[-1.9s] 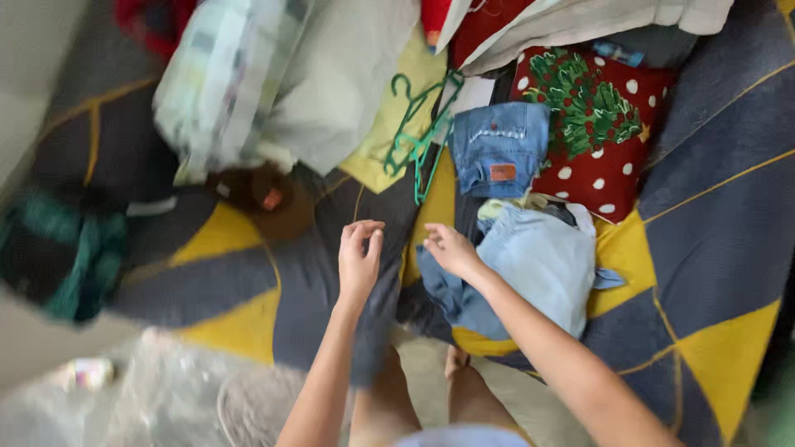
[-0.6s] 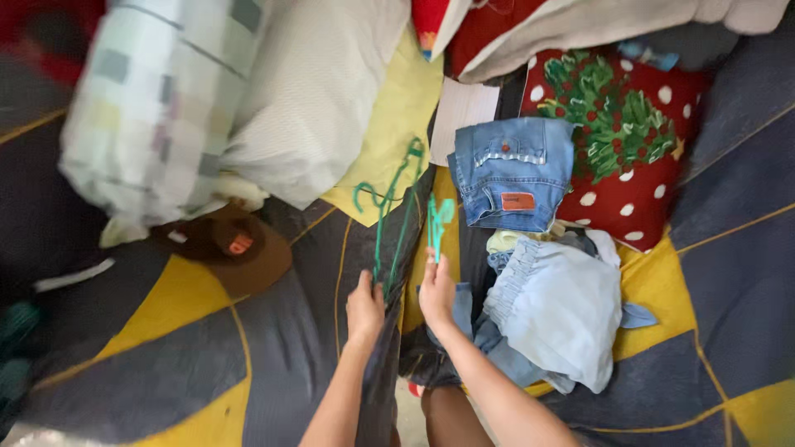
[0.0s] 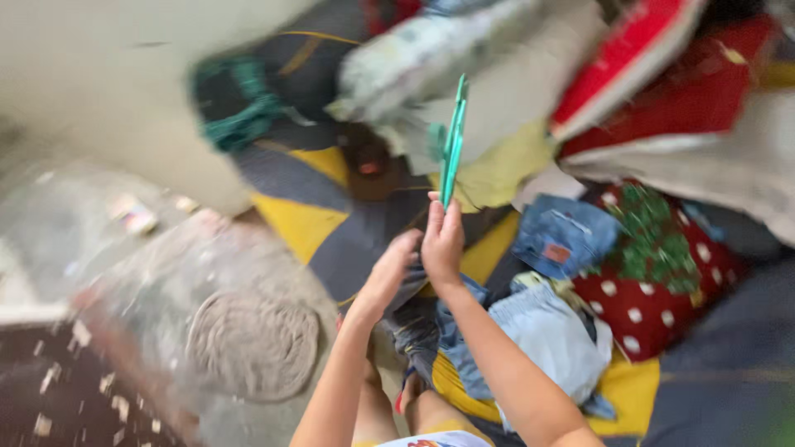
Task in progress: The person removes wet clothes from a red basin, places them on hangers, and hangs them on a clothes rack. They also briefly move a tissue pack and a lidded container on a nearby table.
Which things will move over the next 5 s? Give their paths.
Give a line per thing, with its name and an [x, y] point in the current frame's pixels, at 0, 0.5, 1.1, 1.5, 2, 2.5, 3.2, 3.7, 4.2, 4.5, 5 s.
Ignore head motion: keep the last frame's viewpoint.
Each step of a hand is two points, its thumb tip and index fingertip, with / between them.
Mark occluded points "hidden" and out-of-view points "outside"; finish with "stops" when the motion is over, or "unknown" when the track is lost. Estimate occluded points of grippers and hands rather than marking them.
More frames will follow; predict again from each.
dark green plastic hanger: [455, 143] [62, 382] outside outside outside hidden hidden hidden hidden hidden hidden
light teal plastic hanger: [452, 147] [61, 418] outside outside hidden hidden hidden hidden hidden hidden hidden
left hand: [411, 247]/[416, 238] [137, 388]/[162, 376] outside outside outside unknown
right hand: [437, 206]/[436, 198] [182, 421]/[164, 400] outside outside outside outside unknown

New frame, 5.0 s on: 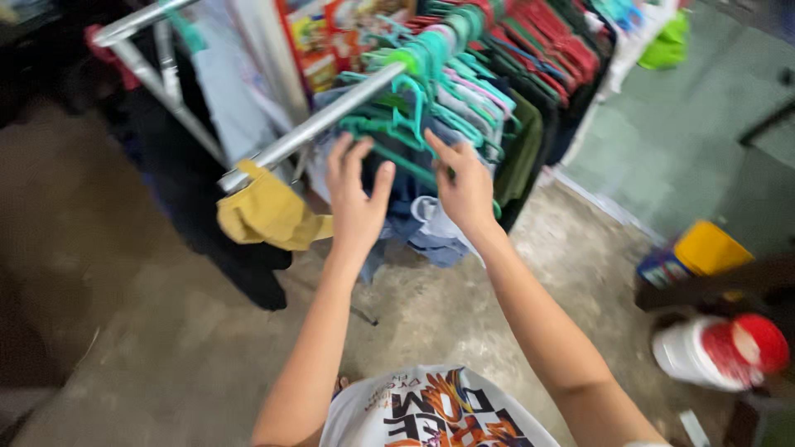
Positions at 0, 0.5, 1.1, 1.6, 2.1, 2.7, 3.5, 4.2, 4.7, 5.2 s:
dark green plastic hanger: [407, 139] [377, 129] [415, 128] hidden hidden hidden hidden hidden hidden hidden
light teal plastic hanger: [410, 142] [380, 131] [418, 137] hidden hidden hidden hidden hidden hidden hidden
left hand: [388, 167]/[362, 139] [404, 180]/[391, 166] [615, 167]/[614, 161] [749, 76]/[750, 78] outside outside outside outside outside outside
right hand: [443, 167]/[428, 134] [404, 179]/[397, 133] [614, 178]/[632, 153] [760, 103]/[786, 84] outside outside outside outside outside outside

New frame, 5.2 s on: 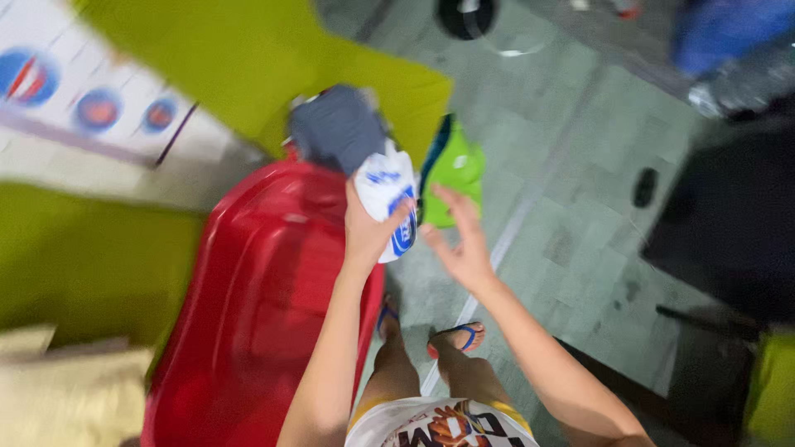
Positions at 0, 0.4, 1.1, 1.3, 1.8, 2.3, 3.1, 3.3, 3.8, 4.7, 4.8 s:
white and blue tissue pack: [389, 201] [680, 244] outside hidden hidden hidden hidden hidden hidden hidden hidden
left hand: [409, 203]/[371, 168] [686, 258]/[708, 220] outside unknown
right hand: [417, 232]/[431, 189] [692, 261]/[673, 264] outside unknown

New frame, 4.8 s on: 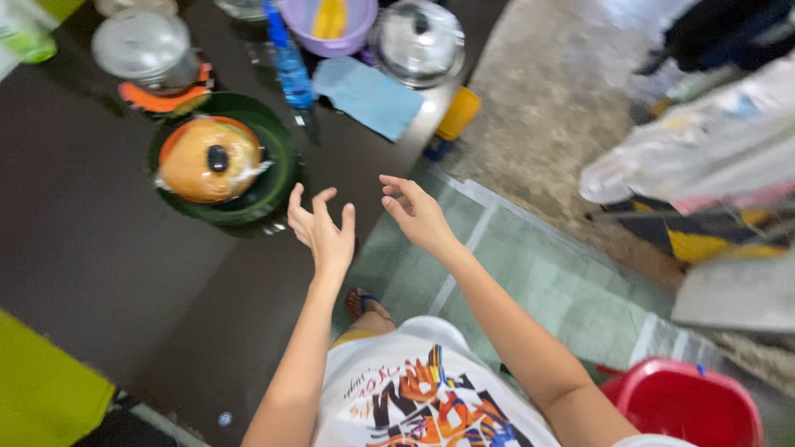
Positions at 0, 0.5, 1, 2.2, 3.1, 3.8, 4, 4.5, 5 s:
green dish with wrapped bread and lid: [221, 159] [221, 159] [201, 174] outside stops
small lidded aluminum pot on orange pad: [147, 55] [147, 55] [147, 55] [147, 55] [100, 102] [48, 95] [48, 93] [48, 118] outside
beige two-jar condiment set: [134, 6] [134, 6] [134, 6] [134, 6] [134, 6] outside outside [124, 62] [130, 119]
left hand: [351, 207]/[331, 190] [235, 211]/[181, 229] [221, 225]/[213, 233] [112, 144]/[118, 147] [87, 118]/[98, 154] [90, 58]/[43, 60] [96, 62]/[43, 61] [108, 99]/[57, 80] [40, 183]/outside
right hand: [387, 202]/[385, 177] [292, 162]/[302, 126] [270, 159]/[262, 148] [80, 93]/[77, 85] [113, 84]/[153, 95] [135, 23]/outside [137, 33]/outside [150, 100]/[142, 44] [173, 174]/[186, 147]

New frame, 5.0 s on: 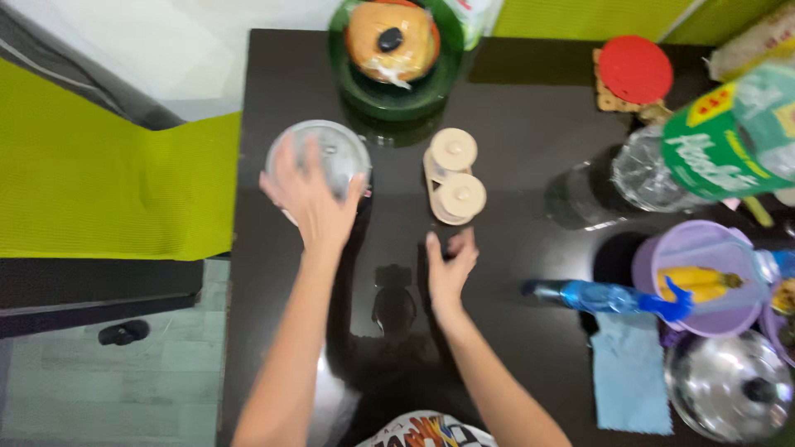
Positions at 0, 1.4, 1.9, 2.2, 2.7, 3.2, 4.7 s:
small lidded aluminum pot on orange pad: [319, 168] [278, 24] stops
beige two-jar condiment set: [455, 176] [455, 176] [453, 172] [392, 181] [281, 111] [279, 97] [279, 97]
red round mat stacked on wooden trivet: [634, 72] [634, 72] [634, 72] [634, 72] [634, 72] [634, 72] [402, 243]
left hand: [360, 184]/[312, 146] [325, 121]/[323, 125] [429, 171]/[432, 169] [387, 197]/[395, 197] [289, 124]/[304, 130] [446, 148]/[445, 146] [388, 262]/[357, 248]
right hand: [427, 239]/[457, 228] [352, 164]/[353, 150] [446, 204]/[476, 169] [400, 206]/[405, 174] [312, 121]/[331, 93] [522, 117]/[530, 104] [419, 262]/[454, 239]

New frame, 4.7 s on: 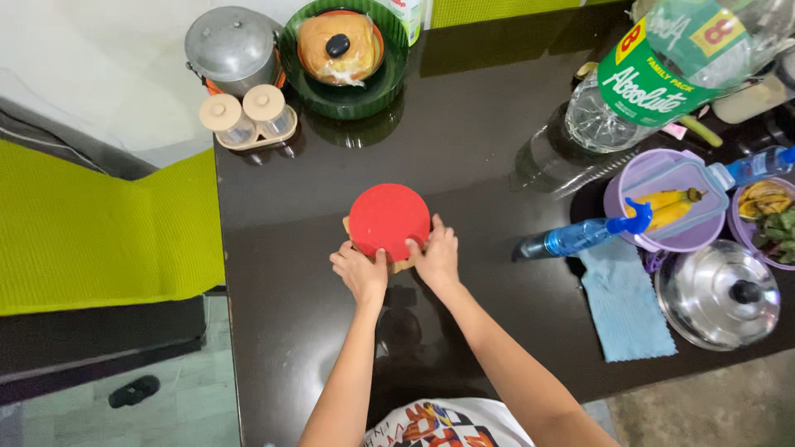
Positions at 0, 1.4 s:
red round mat stacked on wooden trivet: [389, 223] [282, 192]
left hand: [381, 247]/[348, 240] [473, 235]/[464, 223]
right hand: [409, 241]/[438, 212] [523, 255]/[525, 249]

